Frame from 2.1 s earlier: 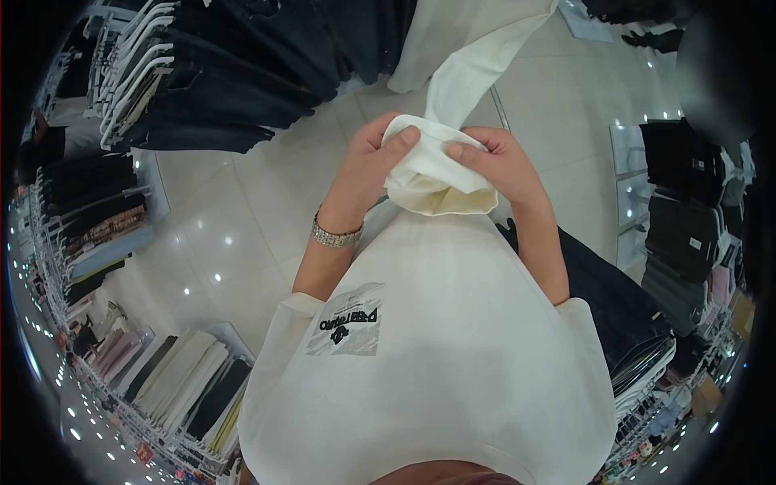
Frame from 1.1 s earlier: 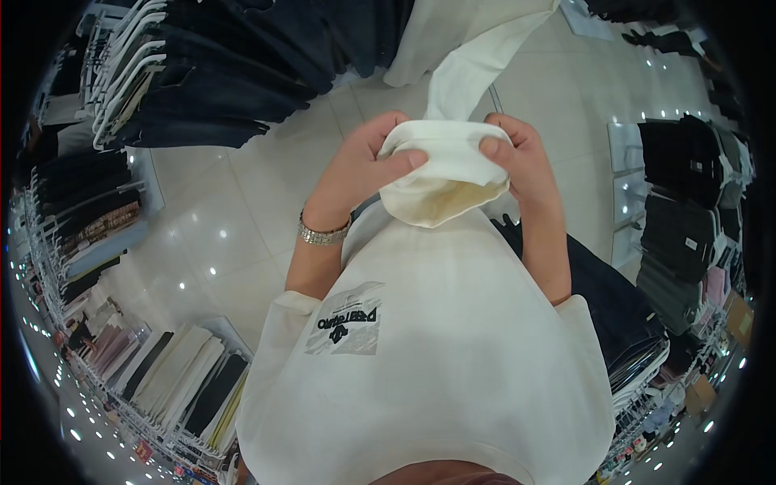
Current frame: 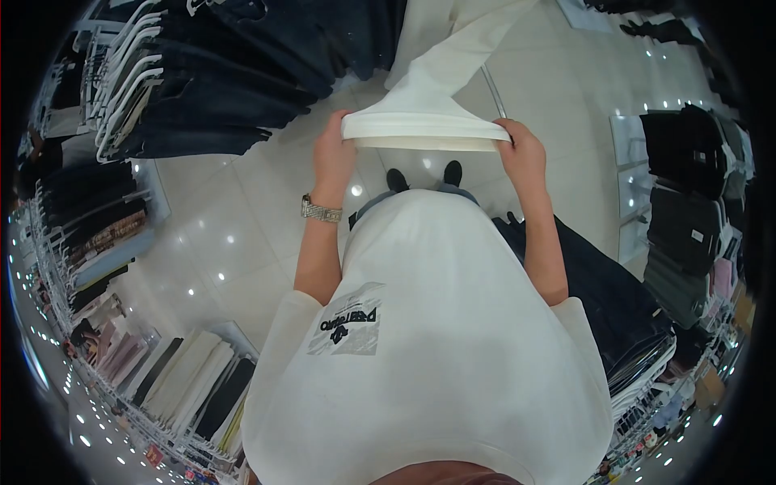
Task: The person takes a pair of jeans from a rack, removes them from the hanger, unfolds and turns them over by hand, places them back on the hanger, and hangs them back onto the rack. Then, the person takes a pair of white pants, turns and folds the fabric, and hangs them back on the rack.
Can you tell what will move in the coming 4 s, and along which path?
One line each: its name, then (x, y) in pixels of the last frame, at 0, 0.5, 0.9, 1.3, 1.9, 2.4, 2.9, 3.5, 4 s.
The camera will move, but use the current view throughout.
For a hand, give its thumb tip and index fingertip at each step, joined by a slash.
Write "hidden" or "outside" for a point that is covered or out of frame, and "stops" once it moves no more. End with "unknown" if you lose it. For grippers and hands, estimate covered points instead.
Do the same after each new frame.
white pants on a clip hanger: (439, 78) (443, 86) (482, 49) outside outside (460, 0) (489, 12) (508, 29) (495, 58)
left hand: (341, 136)/(350, 114) (376, 162)/(382, 146) (403, 170)/(402, 160) (416, 119)/(411, 111) outside (477, 20)/(460, 24) (525, 37)/(510, 39) (526, 53)/(528, 49) (469, 93)/(472, 85)
right hand: (505, 135)/(500, 122) (460, 166)/(450, 157) (469, 179)/(466, 176) (491, 138)/(486, 137) (538, 27)/(531, 25) outside (510, 65)/(508, 48) (509, 82)/(508, 79) (533, 97)/(522, 89)

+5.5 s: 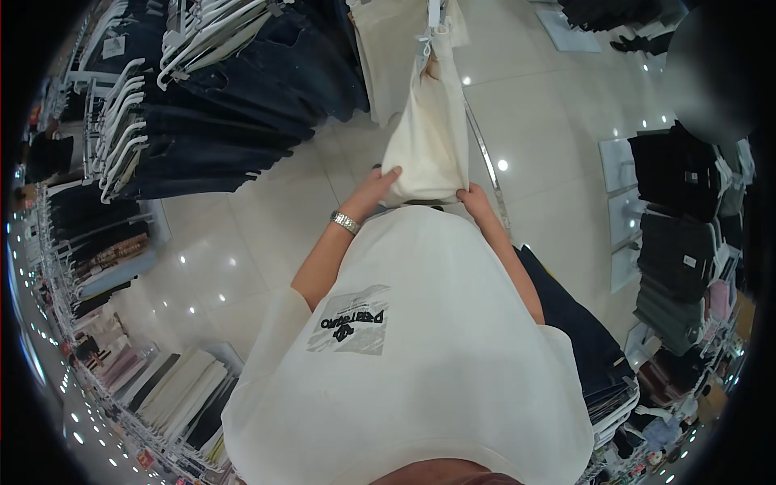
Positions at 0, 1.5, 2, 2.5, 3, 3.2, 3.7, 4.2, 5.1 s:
white pants on a clip hanger: (429, 139) (427, 172) (454, 158) (459, 155) (427, 167) (425, 159) (416, 113) (391, 141) (408, 128)
left hand: (399, 169)/(403, 175) (358, 135)/(376, 143) (400, 138)/(411, 139) (395, 120)/(408, 123) (423, 162)/(435, 163) (431, 154)/(439, 152) (411, 116)/(426, 118) (358, 121)/(391, 117) (374, 151)/(386, 127)
right hand: (458, 192)/(452, 188) (493, 149)/(476, 151) (526, 134)/(501, 127) (546, 130)/(521, 127) (397, 199)/(404, 214) (390, 240)/(408, 236) (479, 180)/(458, 192) (507, 148)/(495, 158) (489, 146)/(476, 148)

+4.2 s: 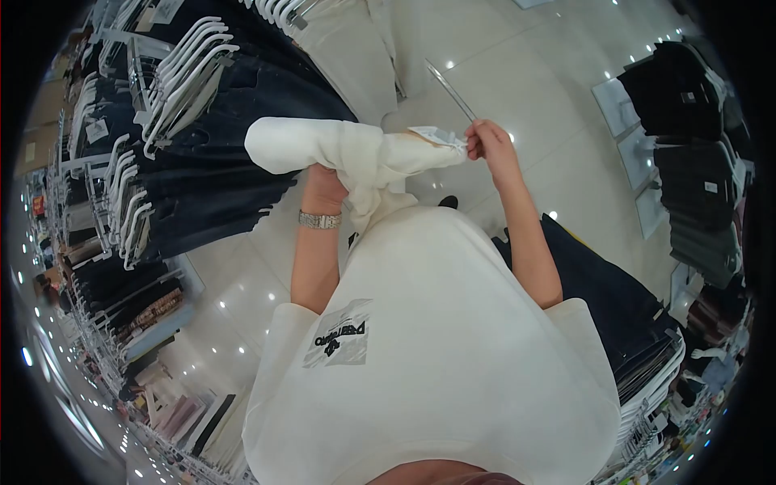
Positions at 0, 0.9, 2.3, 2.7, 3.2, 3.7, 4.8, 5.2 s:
white pants on a clip hanger: (358, 152) (372, 134) (397, 120) (423, 97) (422, 73) (425, 157) (392, 97) (420, 113)
left hand: (318, 143)/(348, 130) (346, 165)/(353, 139) (258, 91)/(270, 87) (293, 159)/(304, 157) (325, 170)/(331, 171) (410, 174)/(414, 144) (326, 74)/(330, 70) (403, 156)/(402, 137)
right hand: (477, 122)/(469, 137) (456, 127)/(445, 132) (518, 123)/(514, 122) (561, 102)/(551, 96) (564, 91)/(543, 81) (454, 45)/(430, 23) outside outside/(434, 5)

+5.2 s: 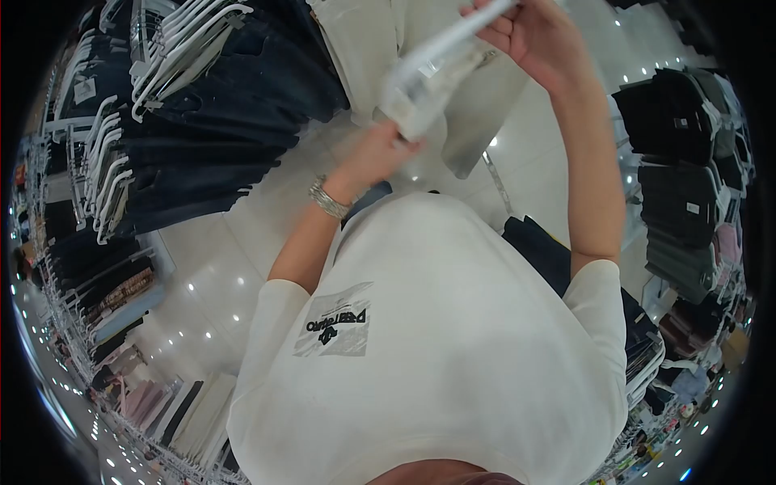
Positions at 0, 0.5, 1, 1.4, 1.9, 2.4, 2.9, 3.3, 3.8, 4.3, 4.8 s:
white pants on a clip hanger: (449, 97) (476, 101) (500, 71) (480, 68) (452, 77) (430, 71) (382, 81) (406, 33) (365, 38) (385, 14) (384, 4)
left hand: (417, 139)/(416, 121) (389, 103)/(365, 69) (428, 91)/(417, 63) (411, 122)/(405, 113) (372, 133)/(366, 131) (349, 134)/(345, 133) (332, 122)/(331, 117) (364, 86)/(377, 82) (335, 66)/(340, 53) outside outside
right hand: outside (556, 43)/(559, 45) (609, 18)/(614, 22) outside/(616, 18) outside outside/(501, 8) (449, 25)/(440, 31) (483, 13)/(475, 5) outside outside outside

